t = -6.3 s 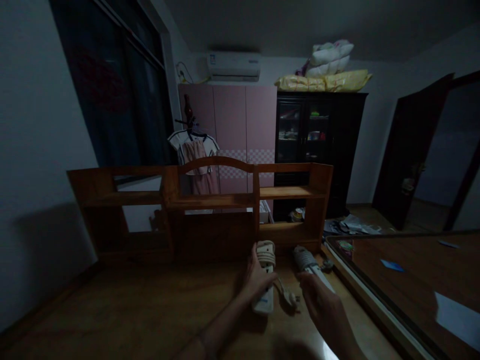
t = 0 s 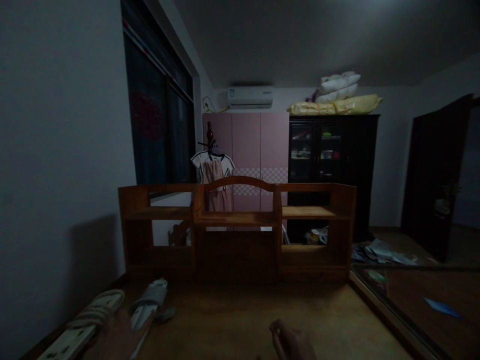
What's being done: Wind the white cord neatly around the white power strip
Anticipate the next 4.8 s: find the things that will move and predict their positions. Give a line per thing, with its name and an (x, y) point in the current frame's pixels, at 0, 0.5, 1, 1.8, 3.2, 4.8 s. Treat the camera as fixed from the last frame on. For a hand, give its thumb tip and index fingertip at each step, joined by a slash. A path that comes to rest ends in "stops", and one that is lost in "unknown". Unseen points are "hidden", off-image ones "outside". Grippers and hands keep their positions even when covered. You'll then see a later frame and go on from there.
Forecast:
white power strip with blue sockets and white cord: hidden (154, 304) (235, 281) (275, 336) (271, 339) (271, 339)
right hand: (271, 334)/(270, 337) (276, 333)/(271, 339) (269, 307)/(271, 318) (285, 299)/(270, 314) (285, 291)/(279, 290) unknown

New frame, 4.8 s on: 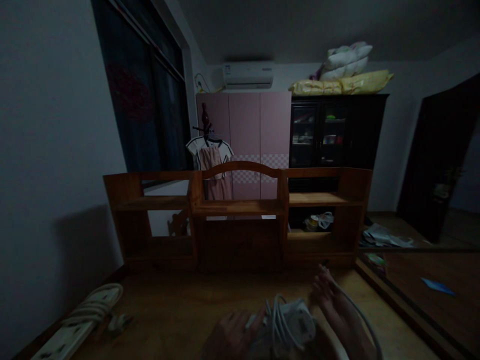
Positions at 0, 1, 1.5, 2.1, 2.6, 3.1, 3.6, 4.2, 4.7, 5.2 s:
white power strip with blue sockets and white cord: (281, 330) (288, 345) (293, 349) (274, 324) (264, 310) (263, 311) (263, 311) (267, 308) (276, 329) (243, 285)
left hand: (258, 343)/(265, 314) (261, 347)/(267, 328) (263, 348)/(268, 334) (256, 353)/(261, 314) (250, 341)/(251, 304) (249, 341)/(258, 300) (253, 341)/(258, 296) (253, 339)/(250, 293) (257, 359)/(266, 310) (239, 306)/(229, 274)

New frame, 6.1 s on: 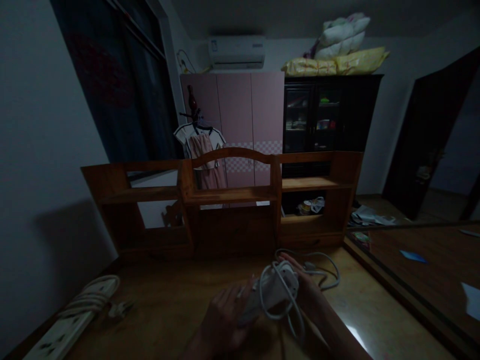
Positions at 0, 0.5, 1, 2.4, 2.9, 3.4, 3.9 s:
white power strip with blue sockets and white cord: (269, 293) (247, 273) (242, 268) (241, 275) (236, 284) (235, 283) (241, 276)
left hand: (252, 318)/(252, 280) (242, 293)/(236, 263) (238, 288)/(230, 262) (236, 292)/(233, 278) (221, 275)/(229, 277) unknown
right hand: (289, 265)/(281, 257) (306, 252)/(301, 248) (285, 264)/(278, 260) (280, 274)/(273, 276) stops

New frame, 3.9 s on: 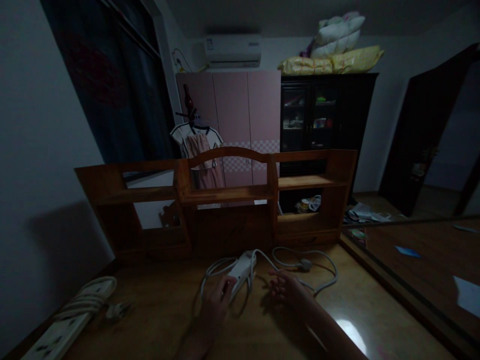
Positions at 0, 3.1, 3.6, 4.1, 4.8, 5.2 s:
white power strip with blue sockets and white cord: (239, 275) (160, 209) (216, 234) (230, 255) (228, 258) (239, 270)
left hand: (231, 282)/(234, 282) (138, 201)/(175, 193) (218, 220)/(228, 227) unknown
right hand: (277, 272)/(271, 275) (192, 282)/(197, 278) (234, 241)/(241, 238) (242, 242)/(251, 237) (265, 242)/(269, 233) (269, 237)/(277, 226)

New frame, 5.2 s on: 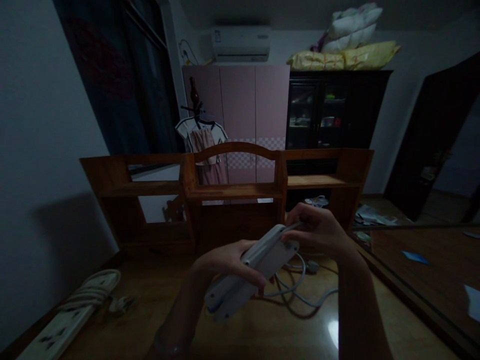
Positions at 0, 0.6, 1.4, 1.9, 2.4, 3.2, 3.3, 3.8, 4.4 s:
white power strip with blue sockets and white cord: (251, 272) (258, 282) (254, 264) (220, 224) (189, 215) (273, 231) (280, 238) (299, 253) (237, 228)
left hand: (266, 288)/(275, 261) (276, 251)/(288, 244) (262, 226)/(274, 224) (220, 200)/(223, 199) (190, 200)/(184, 197) (275, 247)/(275, 222) (282, 256)/(284, 228) (302, 285)/(299, 232) (238, 206)/(243, 202)
right hand: (284, 239)/(291, 227) (287, 231)/(294, 224) (282, 209)/(279, 217) (249, 225)/(249, 229) (253, 229)/(256, 235) (294, 216)/(292, 213) (306, 211)/(303, 209) (304, 208)/(299, 213) (274, 216)/(271, 220)

